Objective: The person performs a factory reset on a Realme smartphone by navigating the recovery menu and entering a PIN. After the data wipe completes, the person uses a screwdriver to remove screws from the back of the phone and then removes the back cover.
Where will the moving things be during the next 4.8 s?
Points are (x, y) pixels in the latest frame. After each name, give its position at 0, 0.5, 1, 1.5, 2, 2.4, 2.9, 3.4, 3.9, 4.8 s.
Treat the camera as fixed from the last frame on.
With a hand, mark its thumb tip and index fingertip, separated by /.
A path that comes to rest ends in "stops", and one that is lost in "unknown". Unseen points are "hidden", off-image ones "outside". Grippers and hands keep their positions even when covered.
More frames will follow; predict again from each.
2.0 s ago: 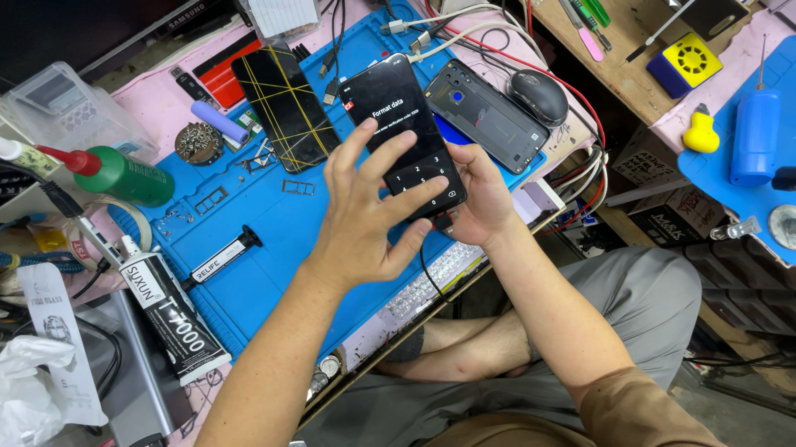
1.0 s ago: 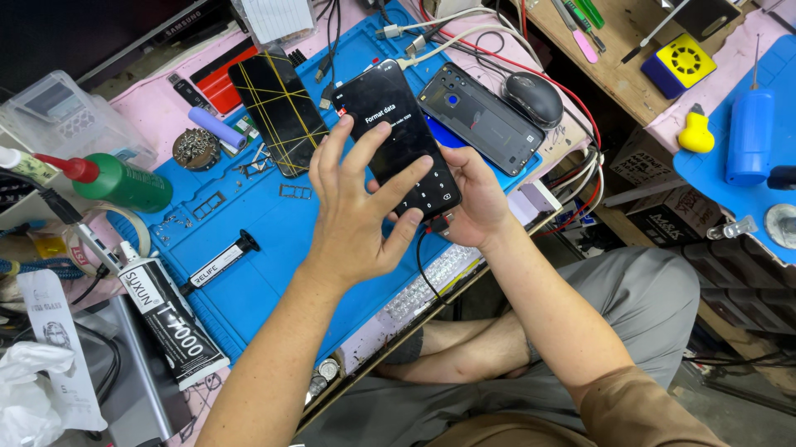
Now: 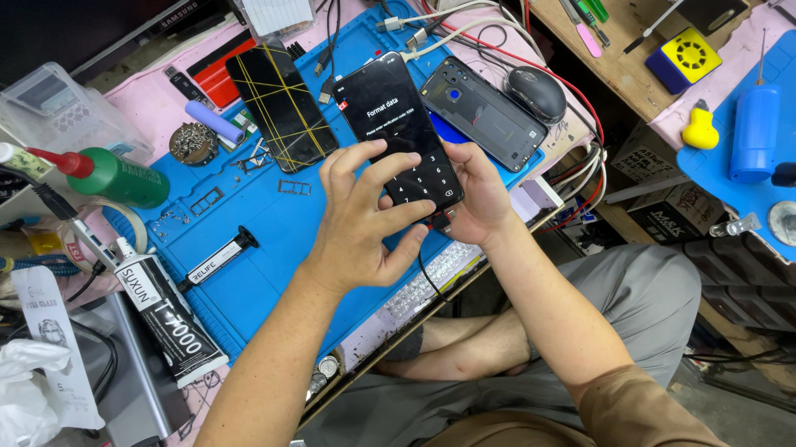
black Realme smartphone: (398, 134) (397, 134) (399, 136) (396, 137) (397, 136) (397, 136) (396, 139) (407, 138) (410, 145) (407, 127)
left hand: (425, 234)/(429, 212) (429, 222)/(437, 182) (364, 170)/(364, 141) (410, 192)/(416, 153) (359, 165)/(358, 135) (361, 168)/(360, 137) (383, 191)/(391, 165) outside outside (351, 128)/(354, 86)
right hand: (450, 145)/(402, 140) (446, 142)/(399, 143) (450, 141)/(391, 146) (446, 141)/(401, 141) (446, 137)/(384, 142) (447, 137)/(385, 141) (443, 139)/(392, 148) (450, 138)/(393, 147) (451, 144)/(396, 153) (453, 129)/(386, 133)

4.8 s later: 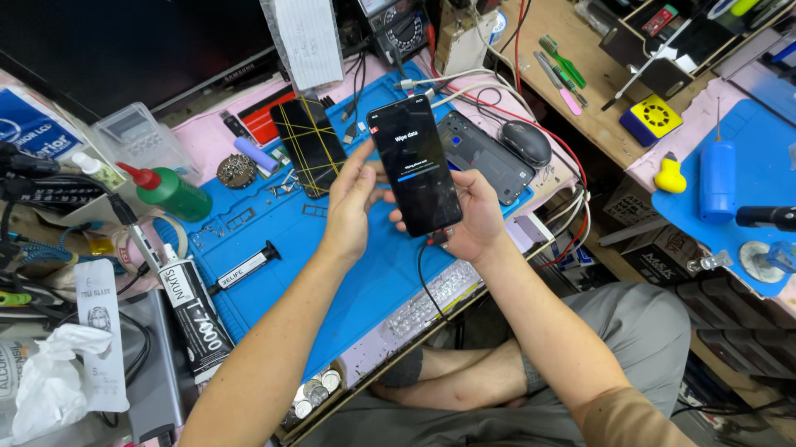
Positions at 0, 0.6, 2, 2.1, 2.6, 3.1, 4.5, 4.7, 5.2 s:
left hand: (369, 165)/(374, 134) (379, 171)/(401, 161) (379, 171)/(402, 162) (379, 170)/(402, 162) (378, 169)/(402, 167) stops

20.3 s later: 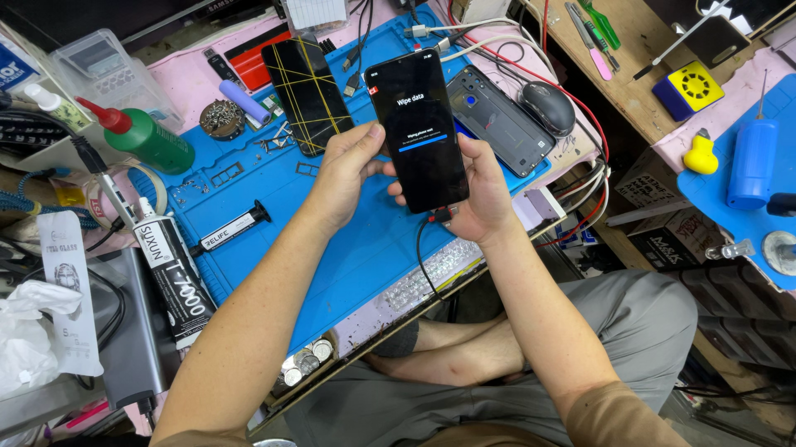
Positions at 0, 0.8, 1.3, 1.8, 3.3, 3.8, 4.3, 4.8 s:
left hand: (380, 125)/(408, 139) (379, 126)/(406, 141) (379, 126)/(407, 141) (379, 126)/(406, 144) (376, 126)/(405, 144) (376, 127)/(406, 144) (376, 127)/(405, 146) (415, 180)/(415, 155)

